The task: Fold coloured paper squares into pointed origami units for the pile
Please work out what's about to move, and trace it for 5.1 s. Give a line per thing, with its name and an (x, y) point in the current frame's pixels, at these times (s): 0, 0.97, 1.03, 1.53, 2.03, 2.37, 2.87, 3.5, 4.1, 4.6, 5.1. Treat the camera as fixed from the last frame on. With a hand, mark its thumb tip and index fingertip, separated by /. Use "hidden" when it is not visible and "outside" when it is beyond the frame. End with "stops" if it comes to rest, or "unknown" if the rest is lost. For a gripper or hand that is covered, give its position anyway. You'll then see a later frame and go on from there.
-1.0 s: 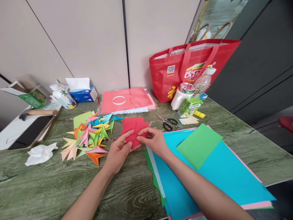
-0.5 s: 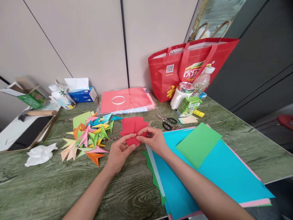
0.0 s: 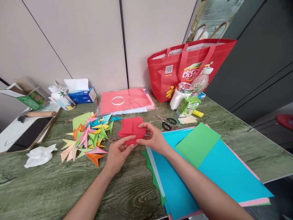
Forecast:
right hand: (137, 142)/(138, 128) (147, 133)/(146, 118) (148, 130)/(147, 119) (142, 136)/(138, 132) (140, 136)/(133, 130) (138, 143)/(132, 135) (136, 139)/(138, 138) (136, 141)/(138, 136) (136, 140)/(135, 138) (138, 138)/(135, 135) (139, 138)/(136, 135)

